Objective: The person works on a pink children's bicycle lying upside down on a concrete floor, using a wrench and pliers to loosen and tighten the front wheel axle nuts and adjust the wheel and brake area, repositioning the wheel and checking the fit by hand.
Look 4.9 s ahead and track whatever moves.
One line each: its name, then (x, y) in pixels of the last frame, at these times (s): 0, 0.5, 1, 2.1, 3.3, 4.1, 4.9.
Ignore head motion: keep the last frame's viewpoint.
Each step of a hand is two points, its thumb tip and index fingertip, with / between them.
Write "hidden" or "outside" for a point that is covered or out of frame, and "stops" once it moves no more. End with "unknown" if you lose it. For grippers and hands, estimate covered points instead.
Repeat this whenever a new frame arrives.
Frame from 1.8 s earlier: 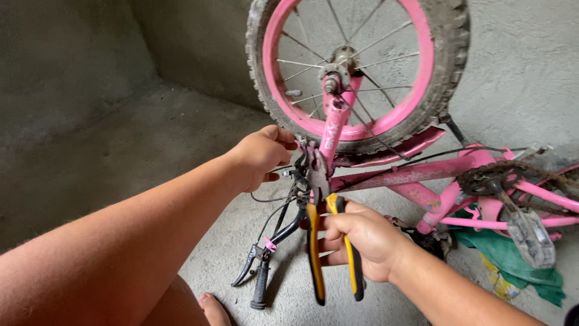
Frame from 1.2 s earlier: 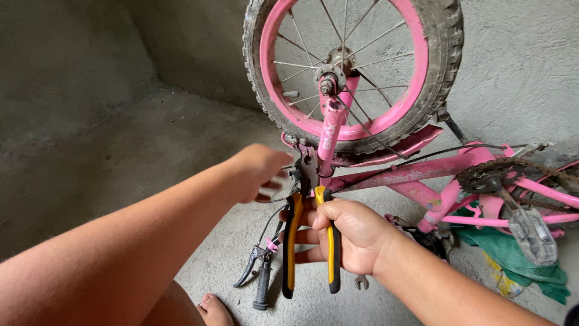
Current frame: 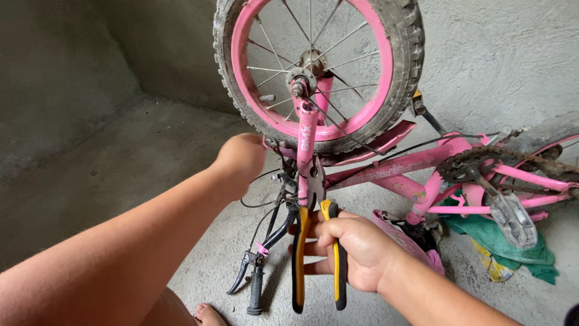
yellow and black pliers: (316, 216) (334, 202) (342, 204) (352, 215) stops
pink children's bicycle: (357, 172) (364, 171) (364, 171) (374, 169) (372, 168) (374, 170) (379, 169)
left hand: (263, 156)/(274, 146) (262, 164)/(261, 145) (287, 173)/(269, 136) (271, 152)/(267, 150) (279, 159)/(277, 142) (269, 121)/(260, 112) (290, 89)/(282, 107)
right hand: (321, 243)/(303, 221) (341, 228)/(323, 209) (356, 241)/(341, 213) (356, 246)/(343, 222) (351, 238)/(341, 219) (356, 243)/(343, 222) (366, 256)/(347, 229)

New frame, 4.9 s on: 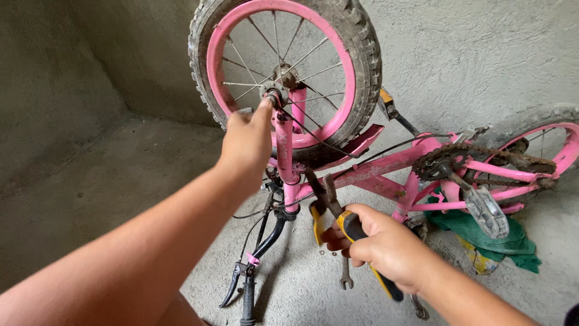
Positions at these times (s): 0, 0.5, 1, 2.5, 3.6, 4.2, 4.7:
yellow and black pliers: (337, 217) (344, 187) (338, 195) (355, 221) (385, 130) (387, 126) (391, 118)
pink children's bicycle: (356, 173) (374, 170) (374, 170) (374, 170) (344, 171) stops
left hand: (269, 101)/(264, 119) (341, 190)/(336, 194) (328, 189)/(329, 199) (344, 199)/(343, 211) (286, 145)/(271, 147) stops
right hand: (353, 258)/(334, 233) (353, 211)/(342, 194) (330, 238)/(332, 190) (351, 246)/(343, 221) (375, 132)/(370, 88) (384, 117)/(379, 77) (385, 121)/(381, 83)

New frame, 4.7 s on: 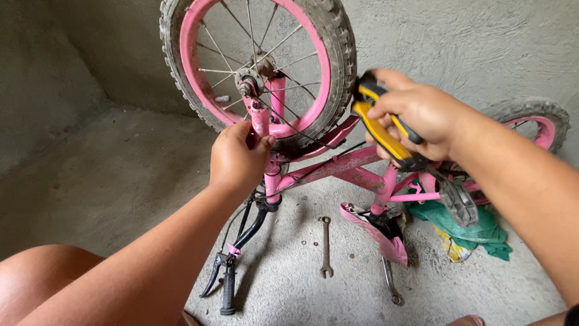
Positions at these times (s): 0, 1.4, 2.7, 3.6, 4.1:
yellow and black pliers: (376, 113) (336, 161) (306, 149) (314, 150) (302, 144)
pink children's bicycle: (326, 168) (309, 174) (314, 168) (320, 169) (371, 150)
left hand: (273, 138)/(257, 140) (271, 120)/(257, 113) (256, 117)/(256, 117) (253, 116)/(258, 117) (296, 130)/(299, 139)
right hand: (370, 116)/(368, 77) (319, 192)/(326, 162) (317, 162)/(291, 138) (325, 183)/(308, 155) (316, 173)/(304, 159)

